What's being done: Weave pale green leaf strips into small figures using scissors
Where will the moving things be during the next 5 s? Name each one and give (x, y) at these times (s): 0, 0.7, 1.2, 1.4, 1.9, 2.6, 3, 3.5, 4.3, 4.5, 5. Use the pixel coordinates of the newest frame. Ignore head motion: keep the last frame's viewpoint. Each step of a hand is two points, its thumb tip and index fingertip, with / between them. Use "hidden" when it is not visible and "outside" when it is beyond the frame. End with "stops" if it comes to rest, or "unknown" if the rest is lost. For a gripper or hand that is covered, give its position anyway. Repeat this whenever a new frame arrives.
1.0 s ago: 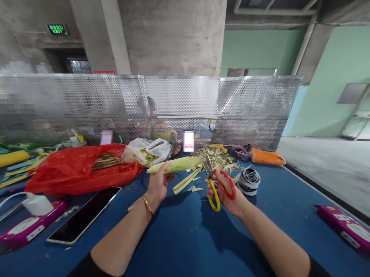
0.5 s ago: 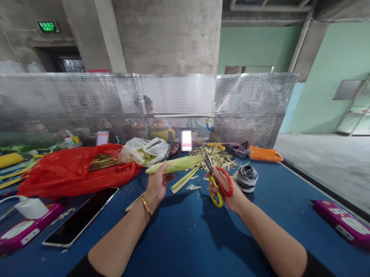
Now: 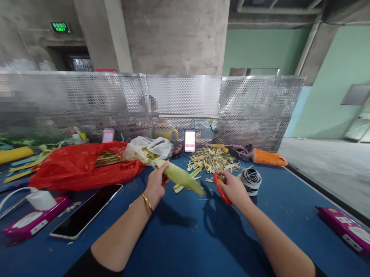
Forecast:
wide pale green husk leaf: (180, 176) (179, 203) (167, 206) (166, 206) (165, 206) (166, 202) (166, 204) (166, 205) (167, 194) (168, 193) (172, 197)
red and yellow handled scissors: (220, 185) (212, 186) (213, 191) (213, 191) (213, 193) (213, 194) (213, 195) (213, 195) (211, 201) (208, 204) (217, 189)
left hand: (169, 163)/(167, 165) (190, 173)/(190, 176) (190, 177)/(189, 182) (191, 180)/(189, 184) (190, 181)/(187, 187) (189, 178)/(187, 181) (190, 178)/(189, 180) (190, 179)/(188, 183) (170, 165)/(173, 169) (170, 165)/(172, 168) (176, 167)/(177, 170)
right hand: (213, 177)/(216, 177) (205, 188)/(206, 181) (205, 193)/(204, 191) (205, 194)/(205, 193) (204, 200)/(209, 200) (203, 199)/(203, 189) (202, 199)/(203, 191) (204, 200)/(211, 200) (214, 203)/(206, 193) (212, 207)/(203, 197) (214, 189)/(215, 187)

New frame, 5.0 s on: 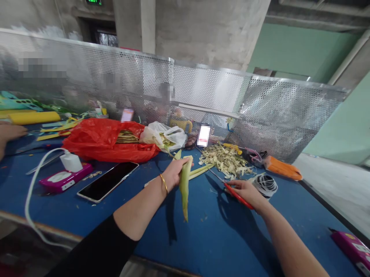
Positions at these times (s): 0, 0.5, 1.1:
wide pale green husk leaf: (184, 186) (207, 200) (215, 211)
red and yellow handled scissors: (230, 189) (234, 190) (245, 196)
left hand: (192, 159)/(193, 162) (212, 173)/(211, 172) (213, 180)/(209, 178)
right hand: (226, 187)/(225, 186) (228, 183)/(228, 182) (212, 180)/(215, 184)

